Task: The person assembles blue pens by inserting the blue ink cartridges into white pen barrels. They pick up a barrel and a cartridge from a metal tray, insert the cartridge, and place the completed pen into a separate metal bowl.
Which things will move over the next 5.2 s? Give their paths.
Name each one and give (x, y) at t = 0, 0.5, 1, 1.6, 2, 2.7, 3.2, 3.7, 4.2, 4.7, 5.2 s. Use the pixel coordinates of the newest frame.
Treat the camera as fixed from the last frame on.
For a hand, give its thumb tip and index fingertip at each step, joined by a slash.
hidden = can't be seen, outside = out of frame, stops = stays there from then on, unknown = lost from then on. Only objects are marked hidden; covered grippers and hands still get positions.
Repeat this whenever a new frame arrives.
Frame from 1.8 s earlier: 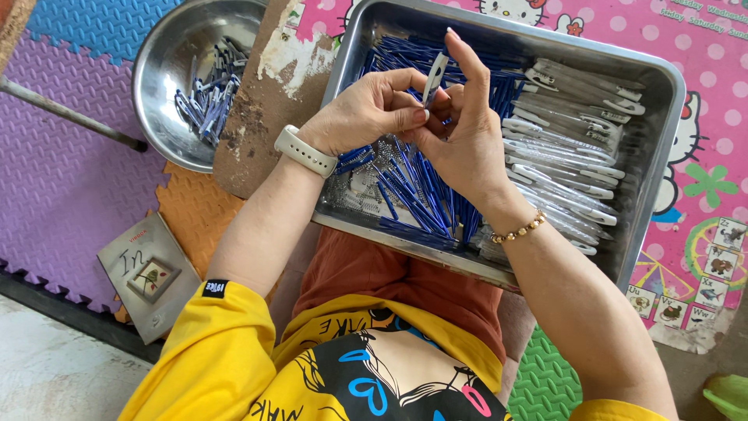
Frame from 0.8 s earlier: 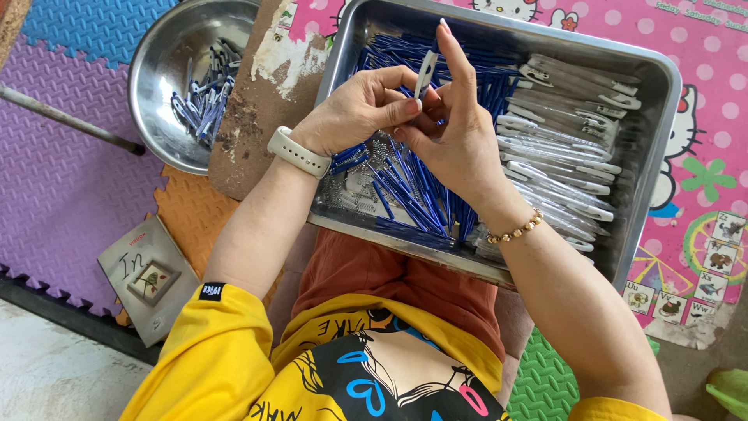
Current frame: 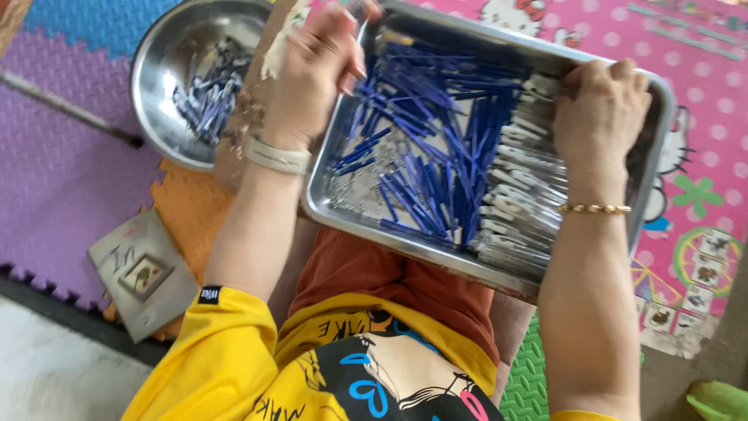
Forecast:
white and clear pen barrel: hidden (576, 46) (467, 39) (416, 62) (433, 89) (421, 62) (427, 74) (434, 88) (430, 80) (429, 81) (416, 85)
blue ink cartridge: hidden hidden hidden hidden (531, 73) (481, 104) (453, 122) (510, 94) (513, 95) (495, 102) (477, 111)
left hand: (349, 29)/(367, 36) (169, 55)/(154, 31) (447, 91)/(457, 46) (421, 82)/(432, 66) (427, 104)/(444, 85) (420, 72)/(425, 74) (424, 86)/(437, 69) (429, 100)/(446, 85) (425, 94)/(443, 79) (425, 95)/(441, 85) (436, 109)/(430, 113)
right hand: (561, 98)/(569, 81) (579, 61)/(587, 39) (516, 72)/(535, 75) (460, 131)/(447, 109) (536, 58)/(554, 48) (400, 163)/(409, 158) (429, 136)/(426, 128) (474, 86)/(480, 88) (470, 96)/(467, 88) (455, 108)/(457, 104) (438, 115)/(458, 127)

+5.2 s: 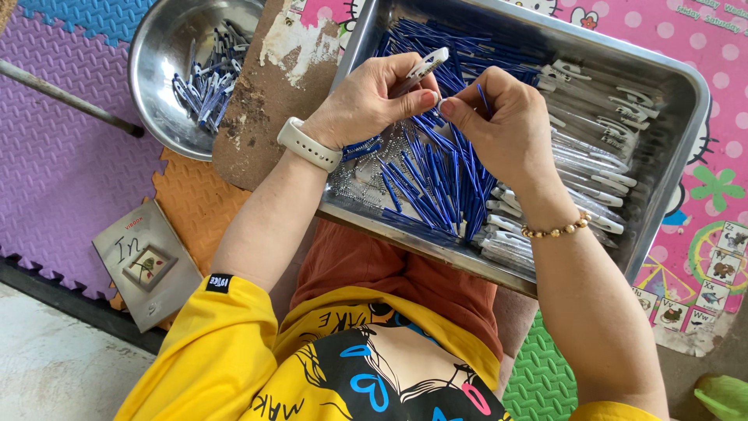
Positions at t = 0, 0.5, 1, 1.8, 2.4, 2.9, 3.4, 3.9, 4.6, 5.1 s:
white and clear pen barrel: (418, 71) (419, 75) (421, 68) (415, 69) (420, 67) (414, 58) (419, 63) (444, 95) (434, 90) (440, 89)
blue ink cartridge: (483, 98) (488, 96) (486, 94) (483, 97) (484, 99) hidden hidden hidden hidden (521, 81)
small metal spring: hidden hidden hidden hidden hidden hidden hidden (494, 74) (469, 78) (474, 75)
left hand: (439, 96)/(433, 101) (437, 103)/(438, 104) (437, 89)/(418, 97) (431, 84)/(418, 109) (438, 94)/(439, 92) (432, 79)/(428, 84) (434, 79)/(420, 91) (443, 98)/(454, 113) (433, 104)/(452, 92) (441, 104)/(459, 89)
right hand: (442, 103)/(463, 115) (447, 89)/(461, 110) (450, 98)/(443, 91) (451, 91)/(454, 89) (447, 105)/(453, 107) (436, 124)/(432, 118) (414, 148)/(420, 144) (503, 73)/(509, 62) (492, 66)/(495, 64) (488, 68)/(492, 67)

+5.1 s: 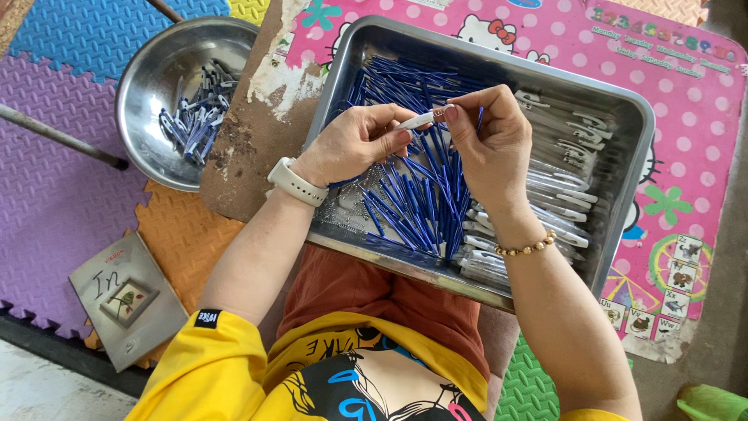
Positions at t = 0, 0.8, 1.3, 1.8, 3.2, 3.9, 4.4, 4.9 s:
white and clear pen barrel: (410, 124) (407, 128) (409, 128) (398, 103) (404, 123) (408, 130) (412, 122) (427, 116)
blue ink cartridge: (480, 117) (514, 104) (486, 112) hidden hidden hidden hidden hidden
blue pen plunger: hidden hidden hidden hidden (437, 121) (456, 115) (442, 111) hidden
left hand: (412, 138)/(428, 124) (411, 142)/(427, 126) (412, 143)/(428, 128) (400, 119)/(417, 105) (411, 134)/(425, 122) (414, 140)/(428, 130) (412, 133)/(425, 120) (410, 137)/(426, 116)
right hand: (451, 106)/(454, 105) (561, 90)/(519, 78) (518, 96)/(481, 87) (430, 126)/(428, 118) (447, 128)/(436, 121) (445, 117)/(453, 101) (449, 103)/(455, 104) (464, 94)/(472, 97)

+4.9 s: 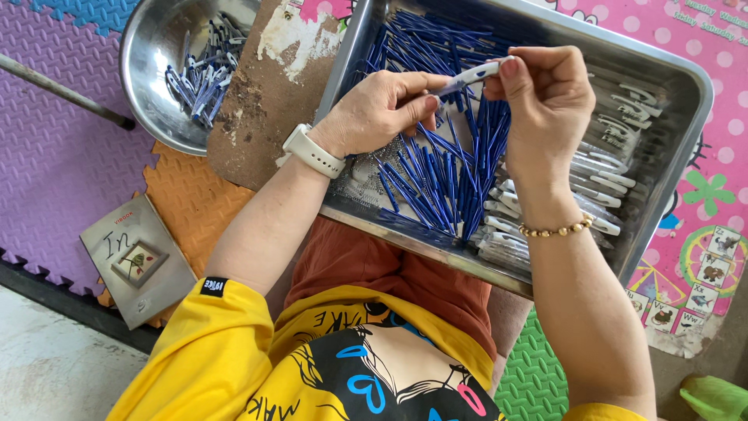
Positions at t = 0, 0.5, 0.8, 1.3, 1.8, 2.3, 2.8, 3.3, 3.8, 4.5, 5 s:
white and clear pen barrel: (458, 82) (458, 84) (458, 84) (449, 85) (448, 86) (450, 86) (454, 88) (455, 88) (456, 88) (354, 19) (189, 34)
left hand: (437, 106)/(456, 83) (435, 105)/(455, 84) (438, 106)/(459, 87) (438, 97)/(452, 98) (442, 102)/(457, 97) (444, 102)/(456, 98) (445, 107)/(460, 100) (443, 120)/(463, 101) (445, 119)/(464, 103) (353, 16)/(377, 14) (157, 19)/outside
right hand: (504, 57)/(512, 61) (502, 62)/(504, 61) (497, 64)/(501, 63) (473, 77)/(484, 61) (448, 92)/(478, 67) (452, 87)/(475, 63) (481, 67)/(485, 68) (444, 94)/(482, 39) (447, 93)/(499, 25) (536, 116)/(542, 105) (560, 45)/(581, 23)

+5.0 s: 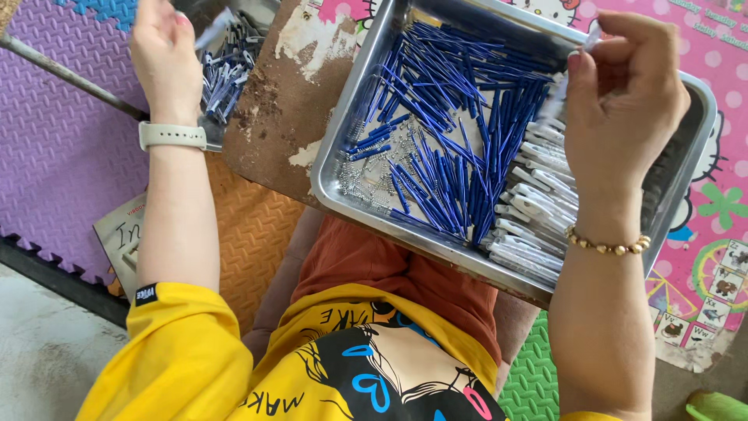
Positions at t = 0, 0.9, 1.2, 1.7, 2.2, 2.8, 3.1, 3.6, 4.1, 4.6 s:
white and clear pen barrel: (569, 72) (420, 38) (443, 37) (444, 42) (447, 44) (451, 55) (453, 55) (451, 55) (469, 84) (465, 80)
blue ink cartridge: hidden hidden (503, 73) hidden hidden hidden hidden hidden (558, 81) (547, 85)
left hand: (182, 16)/outside (425, 38)/(432, 32) (431, 53)/(439, 41) (431, 54)/(440, 46) (436, 58)/(444, 50) (439, 68)/(446, 62) (439, 68)/(447, 64) (438, 68)/(447, 64) (453, 90)/(465, 92) (451, 87)/(463, 86)
right hand: (582, 52)/(605, 31) (480, 104)/(494, 96) (526, 71)/(527, 67) (450, 129)/(454, 117) (467, 121)/(458, 112) (471, 119)/(477, 115) (458, 130)/(469, 123) (459, 132)/(464, 125) (516, 66)/(535, 67) (513, 71)/(507, 68)

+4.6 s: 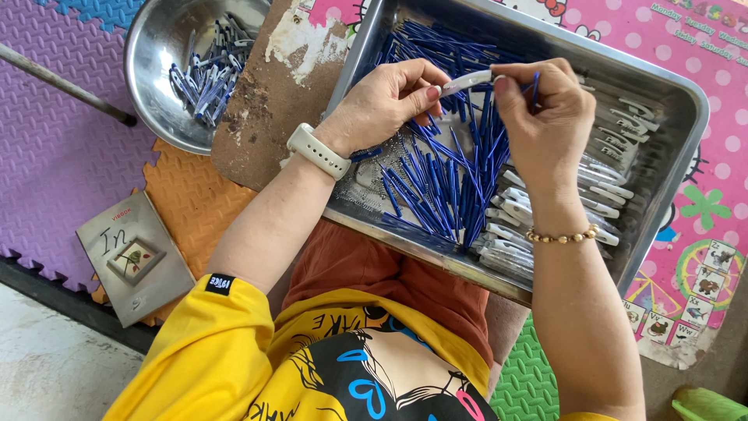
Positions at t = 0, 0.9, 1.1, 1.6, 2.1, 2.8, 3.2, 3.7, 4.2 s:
white and clear pen barrel: (456, 85) (452, 71) (452, 70) (453, 80) (457, 92) (453, 81) (450, 78) (453, 87) (457, 93)
blue ink cartridge: (535, 90) (528, 71) (512, 95) (538, 74) (561, 77) hidden hidden hidden hidden
blue pen plunger: hidden hidden hidden hidden hidden hidden hidden (497, 80) (517, 76)
right hand: (502, 77)/(496, 74) (516, 85)/(511, 63) (493, 117)/(503, 117) (518, 80)/(504, 92) (599, 62)/(582, 32) (484, 99)/(492, 78) (481, 106)/(486, 108) (505, 81)/(505, 77) (538, 64)/(549, 61)

